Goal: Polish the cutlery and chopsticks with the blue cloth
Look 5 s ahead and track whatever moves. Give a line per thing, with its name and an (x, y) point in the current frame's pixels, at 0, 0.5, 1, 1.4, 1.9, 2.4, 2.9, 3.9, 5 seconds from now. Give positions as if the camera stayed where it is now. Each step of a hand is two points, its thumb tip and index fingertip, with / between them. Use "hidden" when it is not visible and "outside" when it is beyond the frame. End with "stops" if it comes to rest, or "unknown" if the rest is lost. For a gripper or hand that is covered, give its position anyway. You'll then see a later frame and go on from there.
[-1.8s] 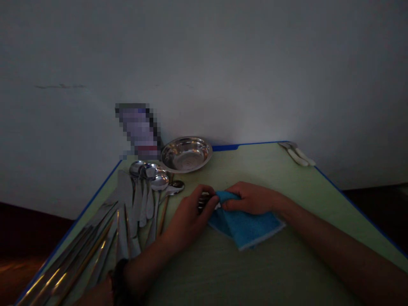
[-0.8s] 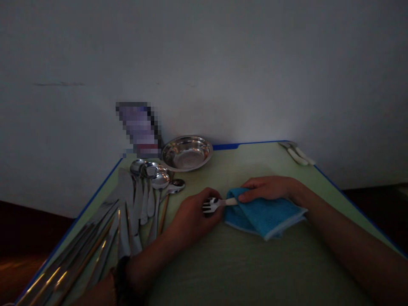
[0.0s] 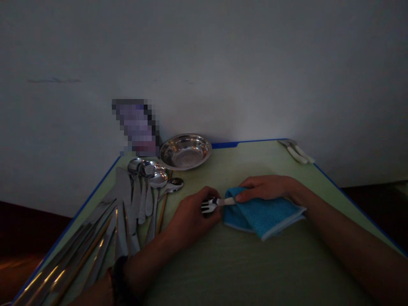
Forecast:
white-handled fork: (230, 201) (230, 204) (231, 205) (233, 199) (229, 204) (228, 202) (229, 194) (233, 179) (229, 146)
blue cloth: (263, 212) (262, 216) (262, 217) (263, 213) (256, 222) (254, 219) (254, 210) (258, 197) (263, 162)
left hand: (221, 208)/(220, 202) (223, 209)/(222, 205) (221, 204)/(222, 206) (219, 197)/(221, 199) (221, 200)/(222, 207) (219, 197)/(221, 205) (218, 193)/(215, 211) (232, 226)/(227, 228) (219, 138)/(215, 148)
right hand: (236, 200)/(240, 205) (236, 206)/(244, 211) (237, 210)/(241, 212) (242, 203)/(241, 206) (228, 210)/(235, 212) (230, 209)/(234, 210) (232, 195)/(230, 199) (238, 178)/(239, 184) (232, 148)/(232, 155)

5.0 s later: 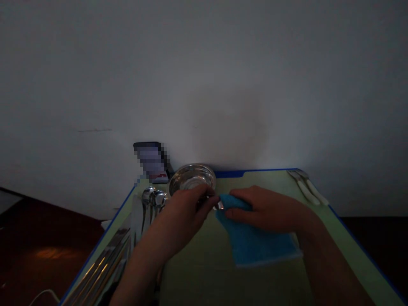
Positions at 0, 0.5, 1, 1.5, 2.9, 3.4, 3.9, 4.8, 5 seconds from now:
white-handled fork: (226, 207) (222, 200) (221, 207) (213, 253) (220, 223) (222, 241) (230, 226) (190, 175) (184, 182)
blue cloth: (256, 234) (251, 227) (250, 250) outside (268, 270) (249, 286) (243, 280) (255, 246) (252, 196)
left hand: (217, 199)/(214, 204) (215, 206)/(218, 190) (217, 210)/(216, 205) (187, 248)/(185, 248) (199, 228)/(201, 228) (217, 233)/(217, 237) (224, 214)/(224, 217) (195, 172)/(201, 175) (194, 178)/(194, 203)
right hand: (227, 215)/(230, 213) (225, 210)/(225, 205) (220, 222)/(215, 216) (231, 283)/(231, 255) (244, 245)/(242, 226) (218, 258)/(227, 243) (222, 261)/(215, 233) (237, 217)/(234, 211) (265, 193)/(250, 190)

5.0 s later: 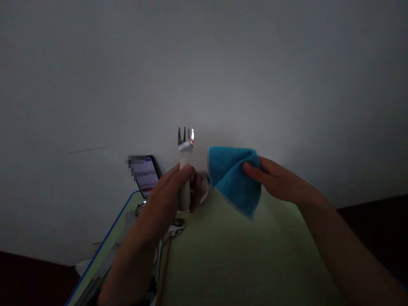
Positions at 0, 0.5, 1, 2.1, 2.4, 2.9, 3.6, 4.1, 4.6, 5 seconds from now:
white-handled fork: (184, 170) (209, 191) (206, 210) (206, 211) (212, 211) (213, 212) (216, 212) (218, 208) (211, 205) (207, 197)
blue cloth: (236, 177) (261, 144) (237, 221) (247, 194) (245, 226) (253, 238) (250, 229) (258, 222) (250, 218) (246, 209)
left hand: (191, 167)/(193, 185) (215, 194)/(213, 207) (214, 215)/(215, 219) (207, 220)/(208, 217) (218, 221)/(219, 220) (217, 221)/(215, 224) (219, 216)/(209, 225) (221, 210)/(207, 222) (215, 208)/(214, 214) (204, 202)/(203, 210)
right hand: (243, 169)/(235, 175) (291, 125)/(268, 129) (220, 212)/(221, 212) (250, 190)/(251, 198) (225, 217)/(232, 217) (226, 234)/(234, 226) (235, 217)/(234, 218) (237, 210)/(227, 198) (227, 199)/(212, 193) (237, 208)/(224, 178)

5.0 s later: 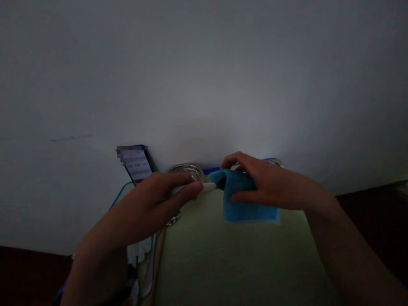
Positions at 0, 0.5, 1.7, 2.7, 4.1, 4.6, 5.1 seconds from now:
white-handled fork: (204, 187) (204, 193) (212, 193) (207, 186) (217, 191) (217, 203) (209, 202)
blue cloth: (245, 199) (242, 179) (244, 206) (237, 202) (246, 207) (266, 233) (263, 220)
left hand: (200, 192)/(200, 200) (208, 197)/(204, 204) (210, 204)/(213, 196) (207, 192)/(213, 185) (216, 198)/(217, 193) (221, 209)/(218, 210) (210, 211)/(209, 209)
right hand: (235, 198)/(222, 168) (246, 164)/(243, 155) (237, 206)/(222, 189) (231, 195)/(211, 171) (232, 205)/(236, 197) (230, 219)/(240, 216) (235, 202)/(238, 204)

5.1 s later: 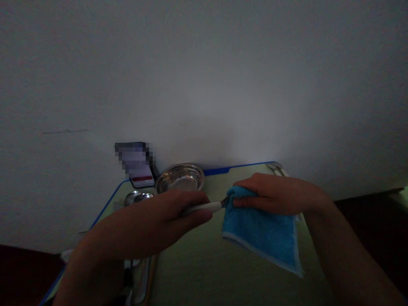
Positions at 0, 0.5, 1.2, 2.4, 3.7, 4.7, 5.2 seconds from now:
white-handled fork: (209, 207) (197, 203) (206, 213) (213, 206) (215, 190) (209, 182) (207, 195)
blue cloth: (263, 228) (263, 214) (240, 224) (246, 216) (240, 215) (233, 189) (256, 213)
left hand: (210, 217)/(209, 214) (190, 220)/(200, 206) (203, 226)/(208, 215) (204, 214)/(208, 203) (214, 196)/(216, 189) (216, 182)/(216, 207) (213, 193)/(209, 192)
right hand: (236, 208)/(237, 210) (250, 201)/(244, 203) (233, 214)/(225, 213) (238, 203)/(217, 187) (223, 206)/(223, 202) (220, 163)/(230, 169) (236, 198)/(223, 190)

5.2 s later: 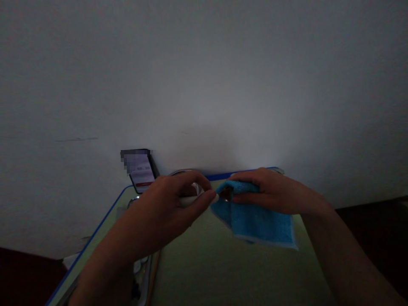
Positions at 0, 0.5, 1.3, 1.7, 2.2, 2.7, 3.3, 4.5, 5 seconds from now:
white-handled fork: (208, 198) (203, 189) (204, 199) (209, 196) (207, 196) (202, 194) (197, 186) (198, 178) (204, 174)
blue cloth: (256, 216) (227, 208) (239, 225) (248, 214) (247, 216) (247, 210) (231, 192) (232, 183) (232, 179)
left hand: (214, 196)/(210, 195) (206, 178)/(200, 181) (206, 191)/(205, 190) (214, 195)/(211, 195) (209, 188)/(208, 192) (205, 188)/(202, 192) (202, 188)/(207, 191) (202, 186)/(209, 170) (211, 181)/(216, 165)
right hand: (237, 201)/(224, 193) (213, 181)/(220, 183) (232, 203)/(208, 188) (231, 197)/(218, 190) (237, 194)/(217, 179) (229, 192)/(224, 186) (224, 179)/(223, 175) (235, 171)/(230, 170) (236, 162)/(236, 169)

